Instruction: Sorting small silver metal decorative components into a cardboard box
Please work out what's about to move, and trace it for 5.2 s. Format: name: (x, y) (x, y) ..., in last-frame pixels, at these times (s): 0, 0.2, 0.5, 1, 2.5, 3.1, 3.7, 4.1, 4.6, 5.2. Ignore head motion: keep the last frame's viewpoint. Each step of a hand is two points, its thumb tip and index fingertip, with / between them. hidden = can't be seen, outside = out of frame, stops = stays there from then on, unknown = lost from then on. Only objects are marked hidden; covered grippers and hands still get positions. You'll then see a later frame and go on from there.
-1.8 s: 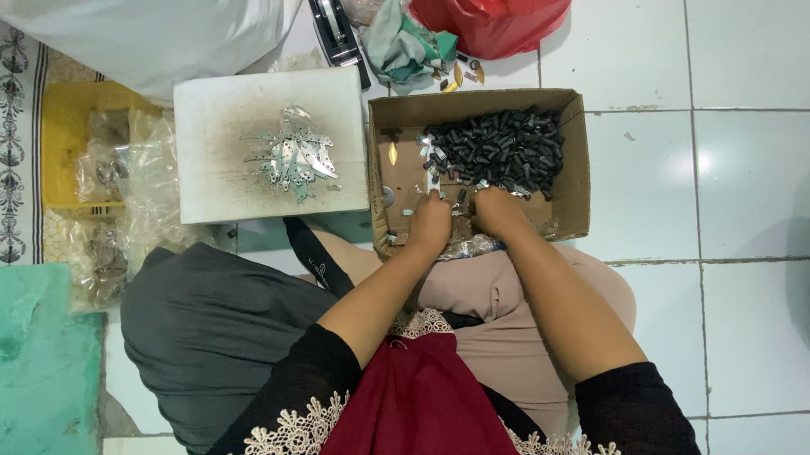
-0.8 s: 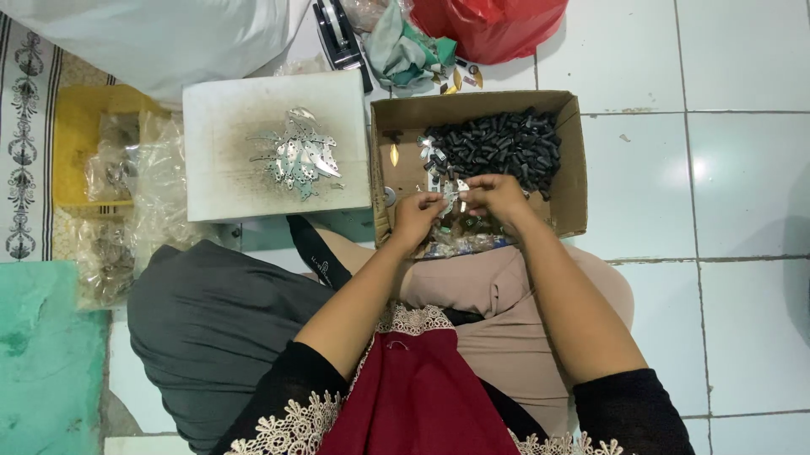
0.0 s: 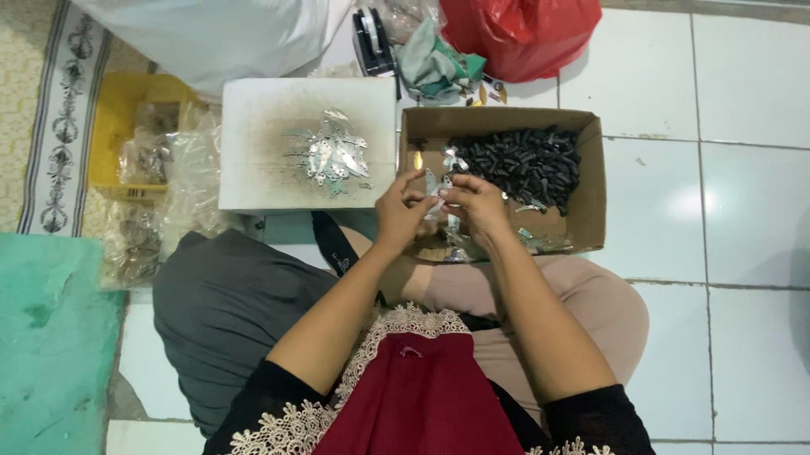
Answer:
bunch of silver metal pieces: (434, 192) (382, 173) (325, 148) hidden hidden hidden hidden hidden hidden hidden
left hand: (438, 199)/(424, 170) (384, 179)/(366, 151) (326, 159)/(310, 139) (411, 176)/(416, 167) (495, 205)/(490, 205) (495, 263)/(491, 262) (485, 237)/(473, 240) (477, 234)/(465, 234) (488, 223)/(478, 228) (484, 234)/(478, 232)
right hand: (441, 192)/(450, 181) (388, 170)/(402, 156) (336, 165)/(340, 135) (538, 187)/(536, 173) (502, 212)/(503, 204) (548, 228)/(553, 224) (540, 215)/(541, 217) (534, 238)/(534, 230) (536, 225)/(541, 223) (499, 244)/(503, 231)

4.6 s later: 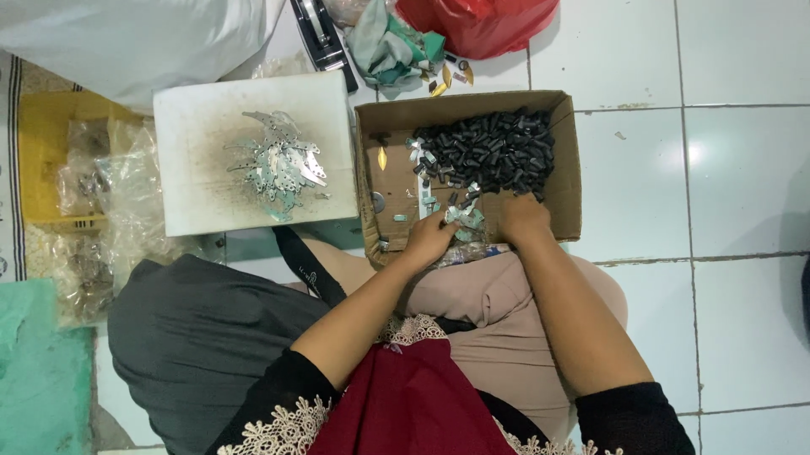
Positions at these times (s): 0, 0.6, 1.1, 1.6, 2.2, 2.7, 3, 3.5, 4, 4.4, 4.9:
bunch of silver metal pieces: hidden (453, 227) (442, 221) (442, 218) (449, 213) (425, 200) (346, 193) (246, 189) hidden hidden hidden
left hand: (458, 223)/(450, 227) (455, 235)/(450, 231) (444, 225)/(436, 228) (440, 221)/(436, 225) (443, 205)/(438, 209) (425, 193)/(421, 197) (343, 188)/(333, 177) (246, 184)/(232, 170) (450, 217)/(457, 211) (449, 238)/(446, 221) (439, 224)/(439, 217)
right hand: (510, 217)/(516, 214) (473, 241)/(477, 226) (466, 218)/(460, 208) (459, 216)/(458, 212) (457, 215)/(458, 200) (430, 203)/(435, 188) (352, 198)/(362, 186) (353, 171)/(357, 152) (485, 219)/(480, 207) (479, 209)/(477, 206) (475, 204)/(473, 204)

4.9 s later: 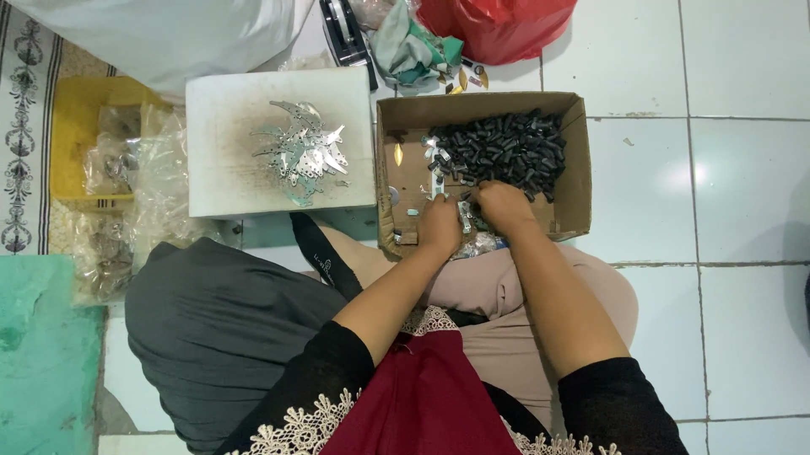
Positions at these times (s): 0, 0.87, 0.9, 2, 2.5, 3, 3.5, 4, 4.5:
bunch of silver metal pieces: hidden hidden hidden (423, 195) (431, 188) (409, 193) (416, 190) (446, 215) (435, 222)
left hand: (452, 219)/(452, 213) (456, 212)/(454, 200) (456, 212)/(454, 200) (431, 189)/(430, 190) (436, 187)/(427, 177) (418, 196)/(407, 187) (421, 194)/(416, 185) (456, 221)/(453, 210) (449, 228)/(444, 216)
right hand: (487, 201)/(486, 201) (478, 217)/(481, 206) (478, 217)/(480, 206) (471, 214)/(481, 209) (438, 197)/(443, 187) (445, 209)/(448, 197) (453, 187)/(456, 177) (489, 235)/(497, 231) (468, 211)/(469, 209)

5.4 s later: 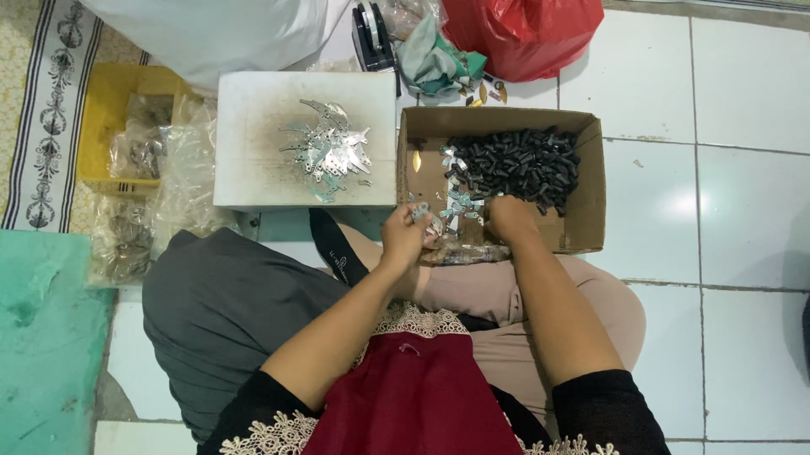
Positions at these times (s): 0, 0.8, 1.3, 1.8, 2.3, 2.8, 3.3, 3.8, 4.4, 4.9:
bunch of silver metal pieces: (420, 214) (312, 183) (303, 165) (296, 144) hidden hidden hidden hidden hidden hidden
small clear plastic bag: hidden hidden hidden hidden hidden (180, 163) (158, 161) (232, 180) (254, 176) (260, 197)
left hand: (428, 216)/(423, 206) (324, 184)/(313, 168) (308, 163)/(299, 151) (291, 141)/(270, 119) (201, 140)/(182, 123) (187, 170)/(172, 161) (148, 148)/(149, 160) (241, 177)/(233, 155) (245, 190)/(240, 160) (262, 208)/(264, 204)
right hand: (491, 222)/(496, 221) (381, 191)/(391, 177) (312, 173)/(320, 167) (311, 147)/(315, 141) (281, 177)/(277, 170) (184, 187)/(173, 147) (172, 168)/(171, 167) (233, 203)/(249, 161) (265, 193)/(270, 153) (290, 180)/(287, 138)

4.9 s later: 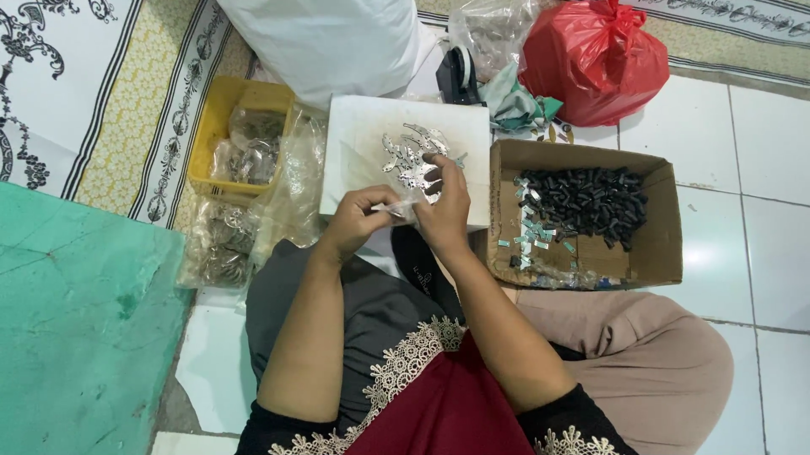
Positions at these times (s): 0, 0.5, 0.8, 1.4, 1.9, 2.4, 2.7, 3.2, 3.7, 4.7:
small clear plastic bag: (395, 207) (374, 195) (400, 191) (380, 193) (370, 193) (388, 190) (393, 189) (397, 189) (392, 184) (383, 183)
curved silver metal pieces: hidden hidden hidden hidden hidden hidden hidden (426, 162) (420, 144) (384, 176)
left hand: (398, 217)/(404, 213) (358, 189)/(349, 178) (394, 211)/(387, 176) (363, 191)/(376, 184) (345, 186)/(358, 174) (387, 190)/(380, 168) (390, 190)/(385, 168) (390, 191)/(386, 169) (386, 186)/(384, 165) (382, 186)/(381, 159)
right hand: (419, 194)/(428, 155) (385, 206)/(390, 168) (404, 205)/(413, 164) (397, 196)/(383, 195) (387, 202)/(384, 191) (413, 198)/(420, 163) (423, 185)/(418, 167) (432, 162)/(427, 156) (431, 149)/(432, 142) (395, 178)/(395, 169)

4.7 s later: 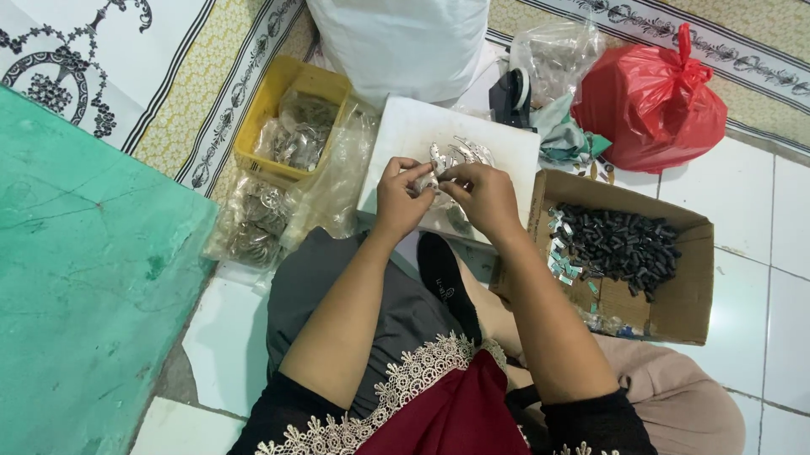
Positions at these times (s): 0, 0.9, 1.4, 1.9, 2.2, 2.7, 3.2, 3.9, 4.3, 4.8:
small clear plastic bag: (429, 188) (430, 184) (433, 185) (434, 188) (439, 190) (443, 197) (439, 192) (436, 186) (440, 189) (441, 191)
left hand: (427, 191)/(432, 163) (426, 186)/(430, 155) (421, 185)/(428, 158) (418, 179)/(431, 162) (430, 184)/(438, 166) (436, 193)/(443, 177) (433, 190)/(437, 169) (430, 190)/(435, 160) (433, 191)/(437, 164) (434, 193)/(440, 166)
right hand: (443, 185)/(445, 176) (467, 174)/(473, 161) (450, 182)/(456, 176) (449, 186)/(455, 162) (479, 187)/(498, 174) (485, 197)/(486, 186) (491, 186)/(495, 179) (464, 168)/(468, 154) (474, 205)/(491, 183) (490, 199)/(488, 188)

